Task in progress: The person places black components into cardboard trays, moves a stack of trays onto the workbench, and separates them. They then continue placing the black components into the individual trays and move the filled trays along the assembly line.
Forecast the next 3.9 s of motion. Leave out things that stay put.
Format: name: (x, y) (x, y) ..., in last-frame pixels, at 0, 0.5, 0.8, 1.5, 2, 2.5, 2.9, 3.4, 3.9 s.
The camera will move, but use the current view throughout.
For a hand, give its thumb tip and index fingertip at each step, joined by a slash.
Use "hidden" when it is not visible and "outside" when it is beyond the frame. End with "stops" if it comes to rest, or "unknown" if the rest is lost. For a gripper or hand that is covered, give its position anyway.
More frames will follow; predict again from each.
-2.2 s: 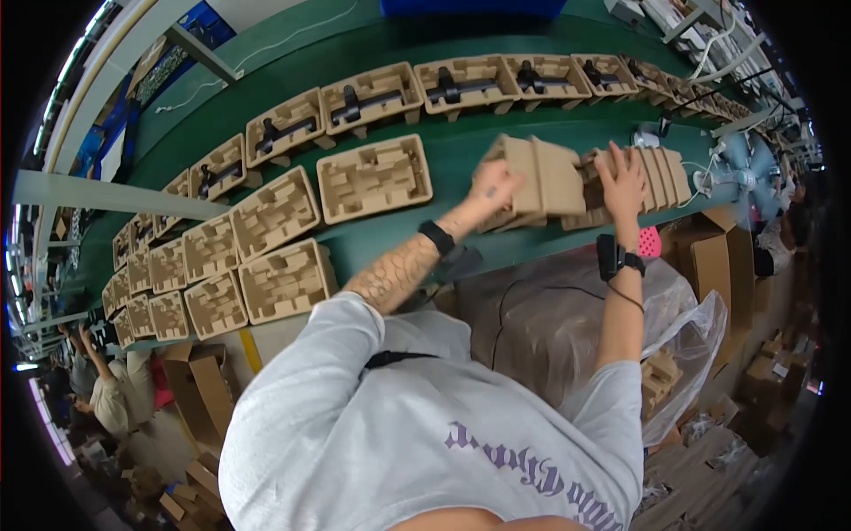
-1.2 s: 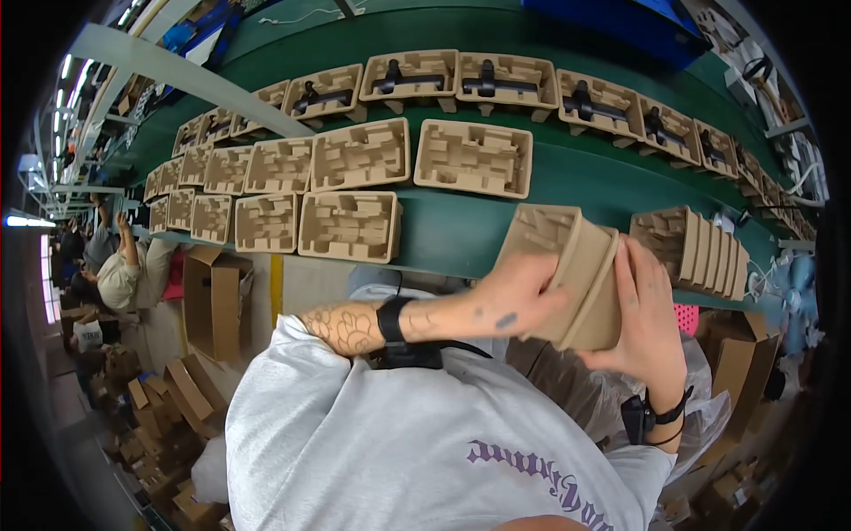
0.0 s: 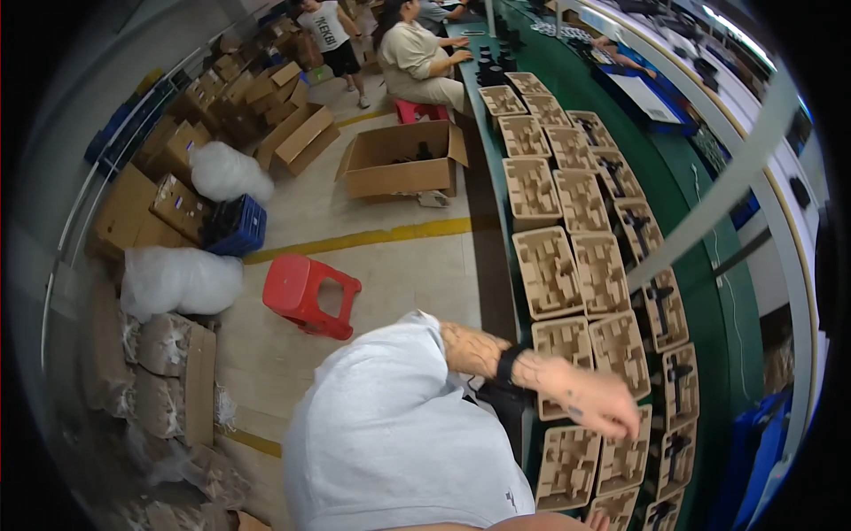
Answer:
black cylindrical component: hidden hidden hidden hidden (488, 60) (467, 71) (524, 66) (528, 82) (531, 87)
black cylindrical component: hidden hidden hidden hidden (501, 85) (501, 85) (501, 82) (489, 79) (568, 120)
left hand: (618, 438)/(627, 440) (265, 170)/(267, 152) (343, 142)/(355, 137) (455, 161)/(459, 166) (496, 76)/(498, 65) (449, 69)/(460, 76) (499, 73)/(504, 69) (478, 65)/(480, 67) (531, 93)/(537, 89)
right hand: (594, 523)/(608, 513) (484, 254)/(482, 242) (441, 215)/(436, 209) (464, 131)/(463, 127) (484, 104)/(487, 103) (466, 80)/(481, 83) (521, 84)/(531, 71) (529, 95)/(537, 90) (549, 108)/(570, 111)

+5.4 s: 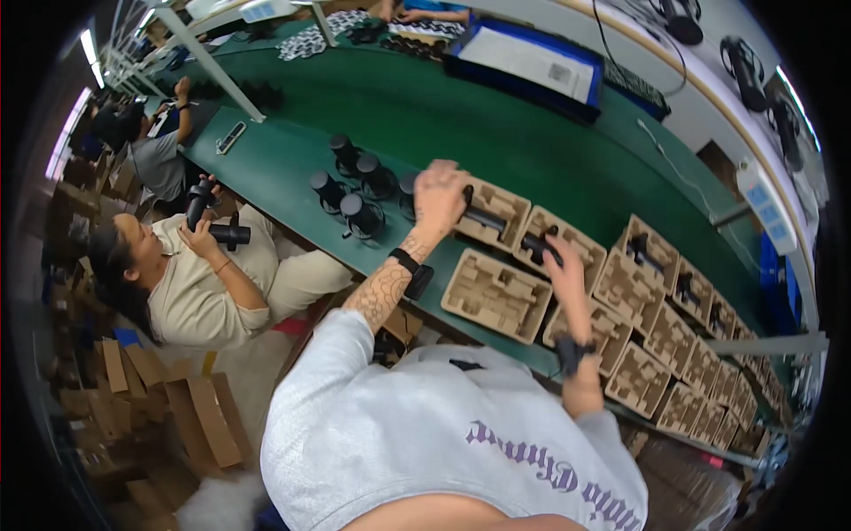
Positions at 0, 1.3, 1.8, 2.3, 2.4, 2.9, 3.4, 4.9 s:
black cylindrical component: (415, 195) (496, 289) (487, 293) stops
black cylindrical component: (360, 216) (360, 216) (360, 216) (402, 226) (510, 270) (567, 334) (573, 334) (582, 335)
left hand: (455, 200)/(459, 183) (486, 309)/(491, 273) (447, 245)/(441, 227) (399, 240)/(417, 232) (474, 270)/(490, 261) (571, 325)/(584, 313) (560, 340)/(577, 321) (384, 217)/(362, 191)
right hand: (543, 254)/(545, 242) (507, 298)/(499, 269) (515, 301)/(512, 282) (494, 326)/(510, 298) (492, 315)/(512, 292) (567, 346)/(579, 317) (565, 341)/(570, 329) (531, 262)/(522, 256)

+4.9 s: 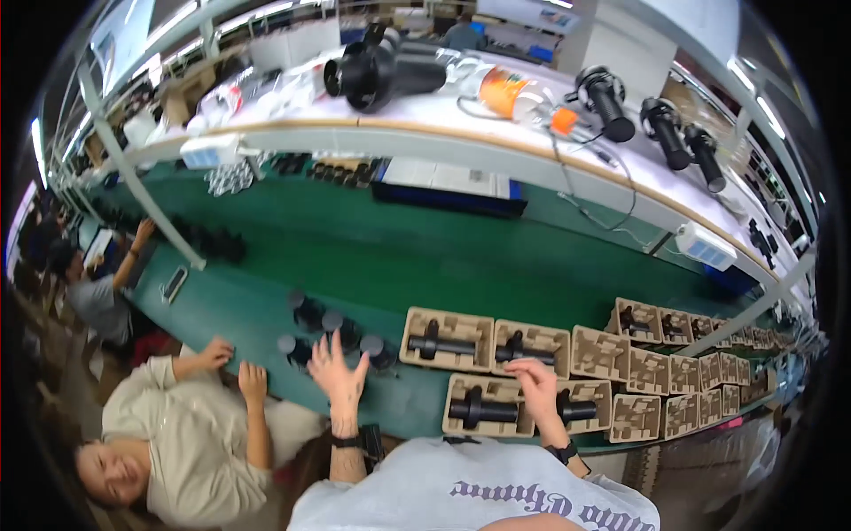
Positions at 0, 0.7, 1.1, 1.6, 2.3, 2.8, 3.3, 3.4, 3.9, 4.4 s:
black cylindrical component: (378, 352) (378, 352) (378, 352) (415, 334) (592, 357) (627, 348) (596, 354) (605, 346) (599, 342) (586, 349)
black cylindrical component: hidden hidden hidden (395, 425) (487, 441) (526, 447) (541, 448) (543, 448) (552, 429) (547, 417)
left hand: (367, 357)/(341, 335) (389, 362)/(384, 322) (383, 345)/(374, 322) (373, 352)/(387, 347) (525, 398)/(538, 390) (523, 398)/(538, 388) (530, 396)/(540, 386) (528, 398)/(538, 387) (533, 380)/(542, 370) (529, 373)/(540, 367)
right hand: (520, 371)/(511, 369) (532, 363)/(523, 362) (521, 370)/(512, 368) (471, 388)/(474, 351) (580, 379)/(595, 354) (629, 363)/(638, 340) (610, 364)/(608, 345) (617, 359)/(621, 340) (604, 347)/(608, 340) (575, 359)/(578, 339)

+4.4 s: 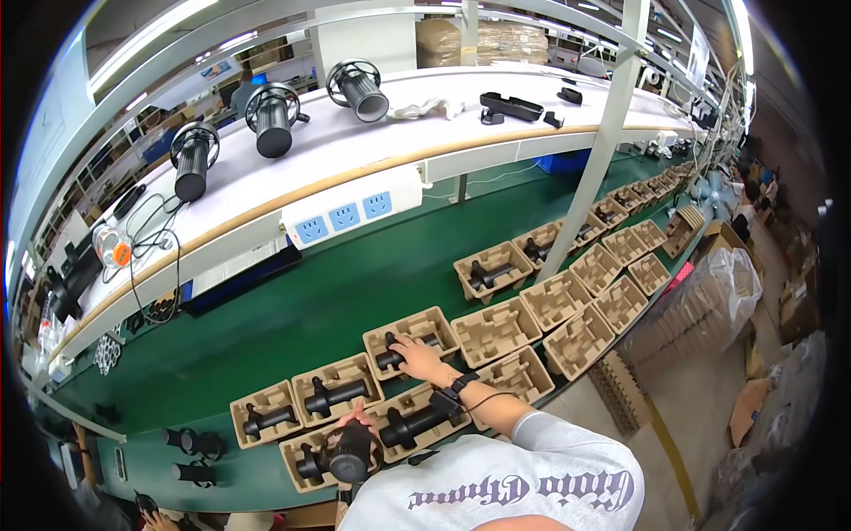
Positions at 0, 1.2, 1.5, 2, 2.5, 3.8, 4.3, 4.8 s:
black cylindrical component: (351, 453) (508, 306) (492, 323) (495, 321) (494, 333) stops
black cylindrical component: (179, 439) (179, 439) (179, 439) (179, 439) (179, 439) (179, 439) (194, 432) (183, 409)
black cylindrical component: (205, 446) (205, 446) (205, 446) (205, 446) (205, 446) (207, 439) (213, 442) (204, 483)
left hand: (350, 409)/(354, 399) (416, 362)/(420, 348) (418, 371)/(419, 353) (419, 370)/(421, 352) (438, 377)/(434, 365) (198, 415)/(195, 419) (189, 424)/(179, 418) (178, 445)/(179, 430)
right hand: (404, 365)/(394, 345) (519, 300)/(520, 299) (494, 330)/(500, 325) (485, 342)/(499, 340) (473, 340)/(486, 325) (331, 390)/(329, 386) (345, 377)/(343, 374) (296, 428)/(290, 409)

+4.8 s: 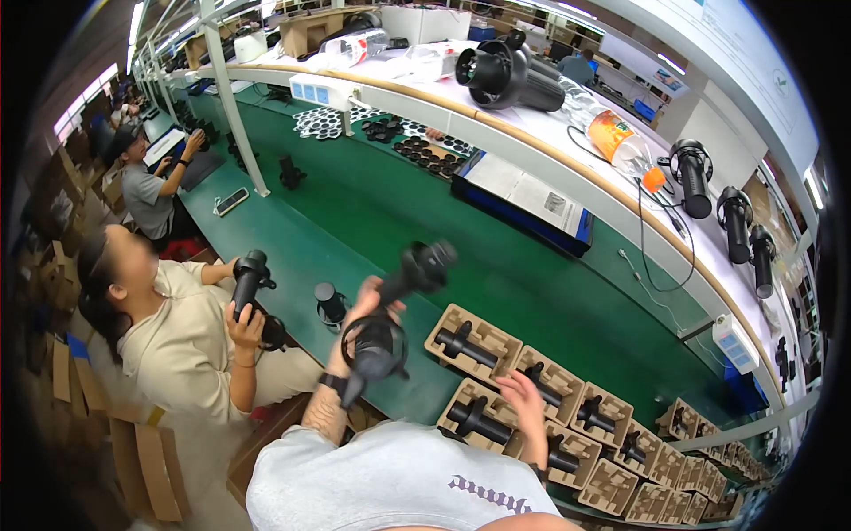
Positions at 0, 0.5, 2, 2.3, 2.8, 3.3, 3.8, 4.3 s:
black cylindrical component: (416, 272) (544, 356) (600, 479) stops
black cylindrical component: (371, 354) (390, 400) (537, 442) (562, 463) (644, 482) (633, 499) (634, 496) (646, 498)
left hand: (372, 293)/(382, 278) (408, 342)/(420, 318) (558, 428)/(570, 439) (576, 444)/(591, 454) (614, 486)/(614, 479) (568, 463)/(570, 462) (524, 426)/(527, 423) (373, 309)/(361, 304)
right hand: (505, 390)/(509, 370) (516, 373)/(538, 357) (602, 487)/(618, 470) (584, 493)/(601, 476) (638, 485)/(650, 481) (635, 497)/(634, 495) (640, 485)/(647, 494) (620, 438)/(619, 420)

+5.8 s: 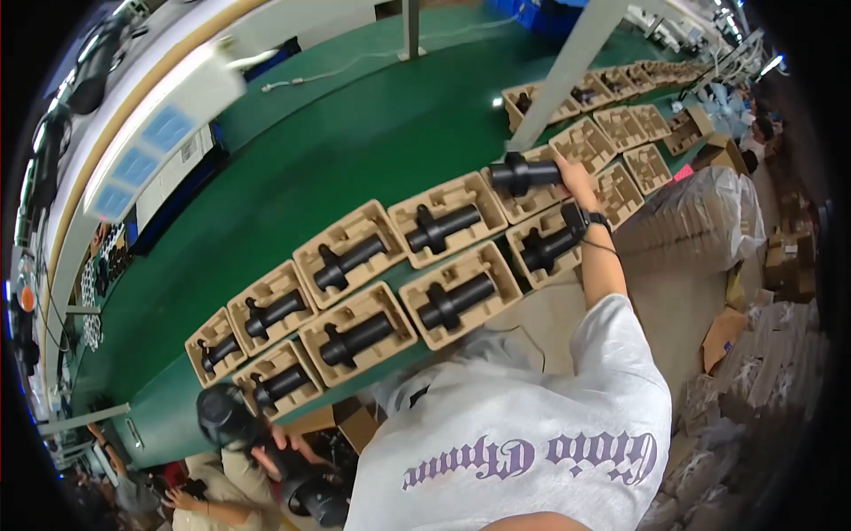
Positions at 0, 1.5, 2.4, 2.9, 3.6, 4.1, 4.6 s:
black cylindrical component: (217, 350) (217, 350) (217, 350) (217, 350) (204, 359) (202, 341) (194, 328)
black cylindrical component: (273, 313) (273, 313) (273, 313) (273, 313) (267, 315) (256, 299) (239, 290)
black cylindrical component: (348, 260) (348, 260) (348, 260) (348, 260) (343, 261) (329, 249) (296, 245)
black cylindrical component: (441, 227) (441, 227) (441, 227) (441, 227) (437, 223) (429, 216) (375, 206)
black cylindrical component: (237, 421) (574, 157) (580, 153) stops
black cylindrical component: (525, 174) (527, 187) (527, 187) (527, 187) (526, 185) (516, 185) (447, 154)
black cylindrical component: (308, 489) (473, 358) (617, 252) (609, 201) stops
molded cardboard tray: (215, 346) (215, 346) (215, 346) (215, 346) (207, 352) (201, 335) (195, 324)
molded cardboard tray: (271, 308) (271, 308) (271, 308) (271, 308) (266, 311) (256, 294) (238, 284)
molded cardboard tray: (348, 254) (348, 254) (348, 254) (348, 254) (343, 254) (332, 243) (296, 241)
molded cardboard tray: (447, 219) (447, 219) (447, 219) (447, 219) (440, 218) (431, 209) (373, 199)
molded cardboard tray: (529, 186) (529, 186) (529, 186) (529, 186) (528, 178) (517, 180) (448, 149)
left hand: (249, 453)/(252, 420) (480, 290)/(492, 268) (576, 204)/(581, 220) (477, 254)/(484, 251) (227, 336)/(221, 352) (229, 307)/(227, 314) (218, 299)/(217, 295)
right hand: (555, 155)/(560, 176) (581, 155)/(574, 145) (630, 242)/(625, 236) (602, 213)/(611, 197) (486, 196)/(497, 182) (477, 188)/(487, 181) (412, 172)/(418, 162)

